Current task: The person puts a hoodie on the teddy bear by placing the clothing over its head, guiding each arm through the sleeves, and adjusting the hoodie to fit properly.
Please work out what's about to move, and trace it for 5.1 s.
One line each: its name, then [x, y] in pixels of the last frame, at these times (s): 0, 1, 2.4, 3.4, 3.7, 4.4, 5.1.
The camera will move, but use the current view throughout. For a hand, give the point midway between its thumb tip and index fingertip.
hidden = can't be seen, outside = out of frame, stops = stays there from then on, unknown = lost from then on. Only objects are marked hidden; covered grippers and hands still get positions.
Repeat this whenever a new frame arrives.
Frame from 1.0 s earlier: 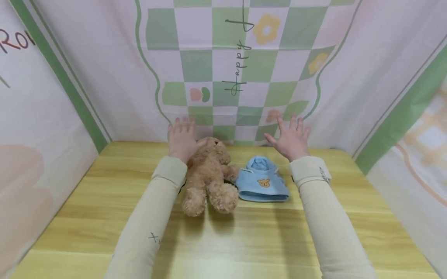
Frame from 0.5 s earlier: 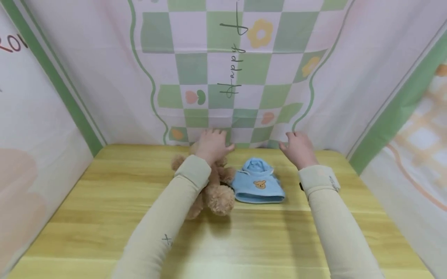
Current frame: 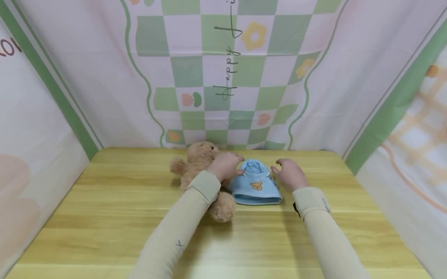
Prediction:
small light blue hoodie: [255, 184] [257, 184] [257, 173] [250, 155] [242, 152] [212, 157] [206, 160]
left hand: [254, 166] [249, 178] [257, 166] [246, 144] [236, 139] [207, 142] [196, 155]
right hand: [283, 164] [279, 179] [280, 164] [273, 148] [264, 144] [237, 150] [230, 163]

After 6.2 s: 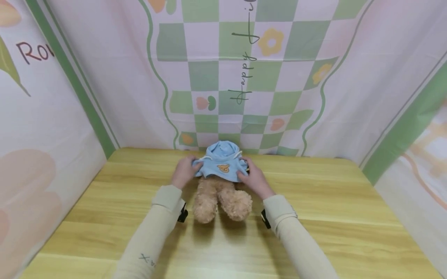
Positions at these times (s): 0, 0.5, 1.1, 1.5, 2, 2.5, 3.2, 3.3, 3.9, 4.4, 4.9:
brown teddy bear: [220, 188] [230, 188] [234, 188] [236, 188] [239, 188] [240, 186] [242, 185] [242, 185] [242, 185] [242, 185] [236, 188]
small light blue hoodie: [223, 163] [231, 163] [235, 162] [236, 162] [239, 159] [242, 156] [244, 129] [245, 129] [239, 143] stops
left hand: [211, 162] [219, 167] [223, 165] [224, 158] [240, 167] [237, 155] [241, 131] [241, 130] [235, 139] stops
right hand: [248, 164] [257, 162] [261, 164] [263, 164] [263, 158] [266, 152] [267, 128] [268, 127] [260, 144] [256, 148] [258, 144]

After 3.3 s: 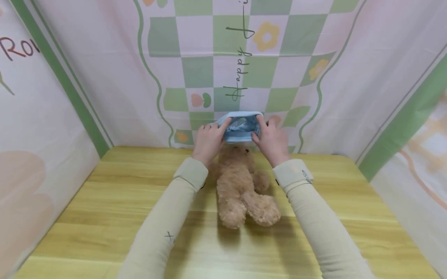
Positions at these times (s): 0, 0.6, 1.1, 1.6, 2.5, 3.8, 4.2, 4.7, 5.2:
brown teddy bear: [237, 183] [237, 183] [237, 183] [231, 188] [228, 191] [223, 192] [220, 193] stops
small light blue hoodie: [241, 126] [235, 141] [232, 145] [234, 144] [233, 143] [229, 147] [227, 151] stops
left hand: [237, 128] [231, 137] [227, 141] [230, 140] [227, 143] [224, 150] [224, 155] [221, 159] [226, 160]
right hand: [264, 124] [257, 142] [252, 146] [255, 142] [253, 141] [251, 150] [250, 156] [253, 161] [248, 165]

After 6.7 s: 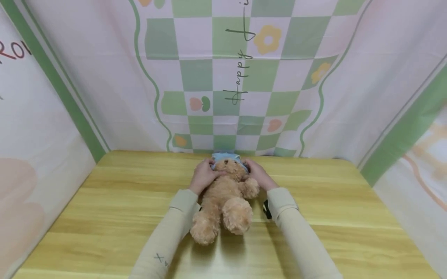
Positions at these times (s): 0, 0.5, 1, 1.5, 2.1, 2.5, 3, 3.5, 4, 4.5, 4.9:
left hand: [231, 169] [227, 173] [229, 170] [228, 170] [229, 172] [233, 172] [229, 168] [230, 173] [230, 177] [233, 173] [230, 178]
right hand: [250, 171] [258, 177] [250, 173] [257, 166] [253, 171] [256, 172] [238, 167] [243, 167] [245, 172] [247, 174] [248, 177]

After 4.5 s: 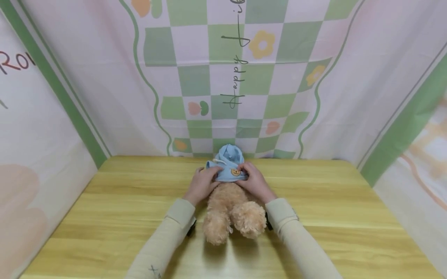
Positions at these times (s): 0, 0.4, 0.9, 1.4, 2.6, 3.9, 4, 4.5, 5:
left hand: [232, 176] [229, 180] [227, 181] [231, 174] [233, 183] [240, 184] [239, 183] [234, 185] [230, 184]

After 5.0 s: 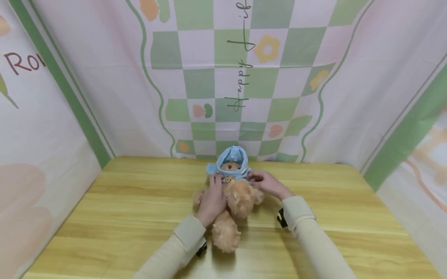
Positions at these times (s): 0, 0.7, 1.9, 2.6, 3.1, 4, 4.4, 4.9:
left hand: [233, 186] [242, 182] [232, 180] [229, 184] [235, 190] [236, 190] [241, 190] [243, 190]
right hand: [257, 182] [242, 180] [245, 184] [242, 182] [247, 183] [259, 193] [258, 194] [258, 189]

